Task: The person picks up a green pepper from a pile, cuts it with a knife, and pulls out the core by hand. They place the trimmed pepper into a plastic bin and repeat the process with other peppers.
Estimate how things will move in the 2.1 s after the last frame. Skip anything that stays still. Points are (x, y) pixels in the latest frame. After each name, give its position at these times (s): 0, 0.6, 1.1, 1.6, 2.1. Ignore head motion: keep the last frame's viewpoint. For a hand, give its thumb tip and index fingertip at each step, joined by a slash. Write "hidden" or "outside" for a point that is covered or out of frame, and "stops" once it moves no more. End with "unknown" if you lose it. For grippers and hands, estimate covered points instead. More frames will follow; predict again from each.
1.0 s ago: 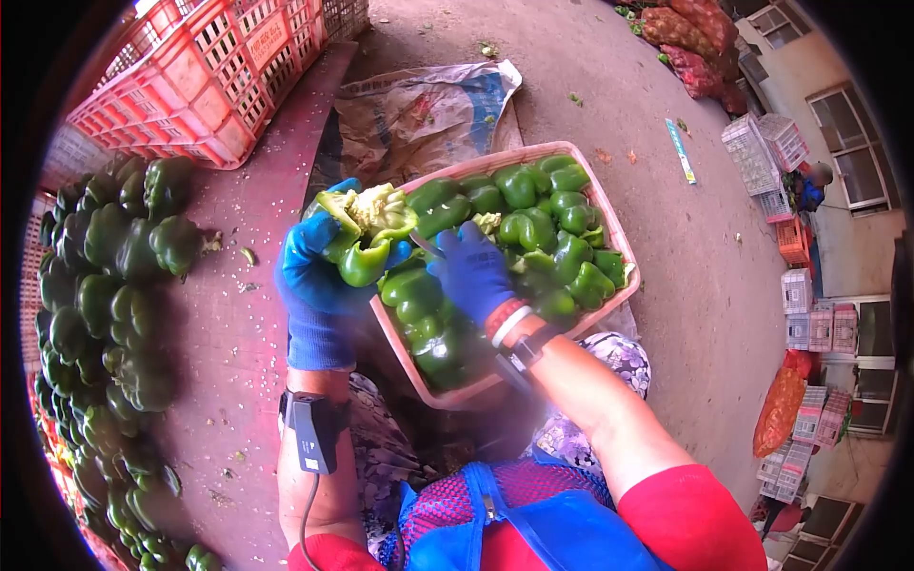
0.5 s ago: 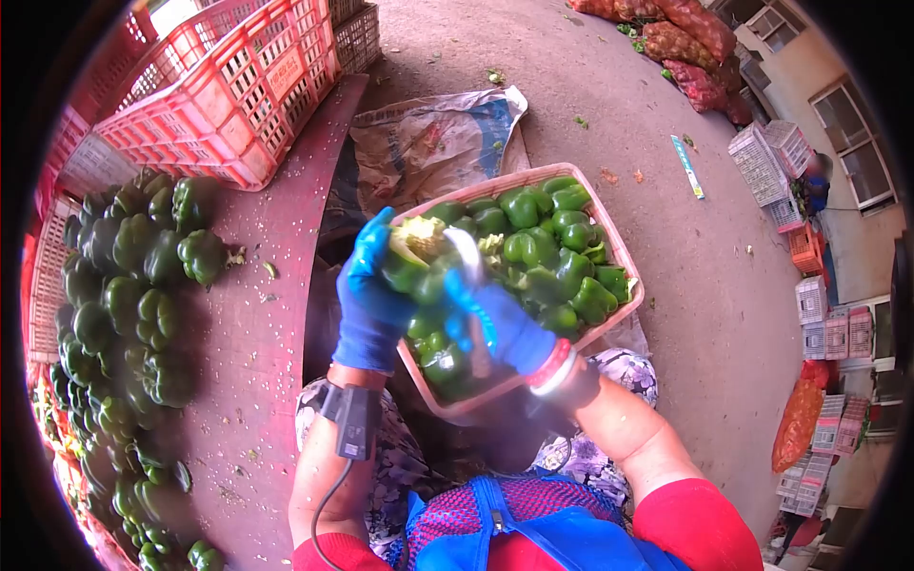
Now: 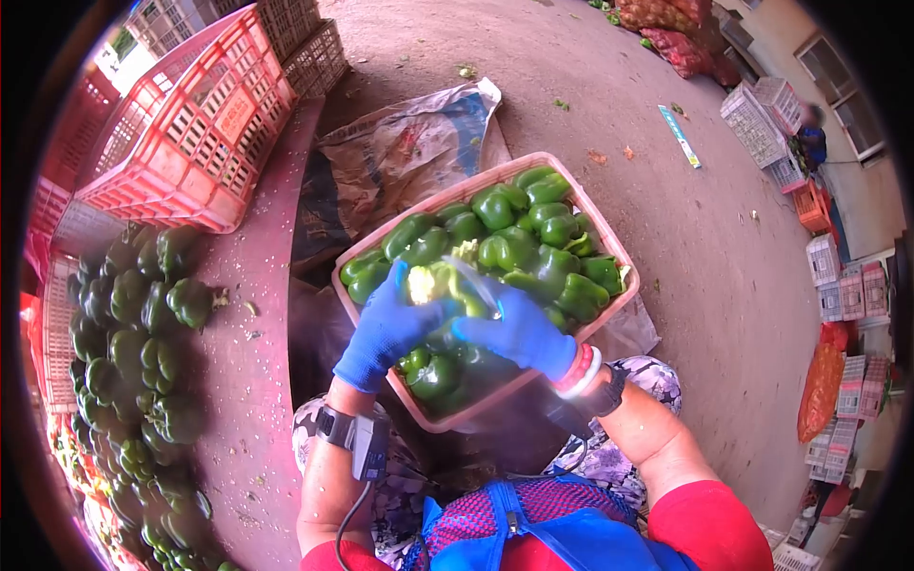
cut green bell pepper: (448, 291) (446, 316) (431, 314) (424, 293) (424, 293)
pale seedy pepper core: (421, 284) (424, 306) (358, 262) (307, 274) (319, 284)
small knife: (477, 285) (500, 306) (481, 295) (436, 223) hidden
left hand: (445, 302)/(426, 262) (449, 322)/(447, 303) (386, 256)/(381, 261) (332, 254)/(334, 271) (336, 276)/(336, 272)
right hand: (460, 322)/(458, 283) (466, 317)/(451, 327) (449, 300)/(436, 301) (449, 247)/(443, 208) (440, 224)/(451, 204)

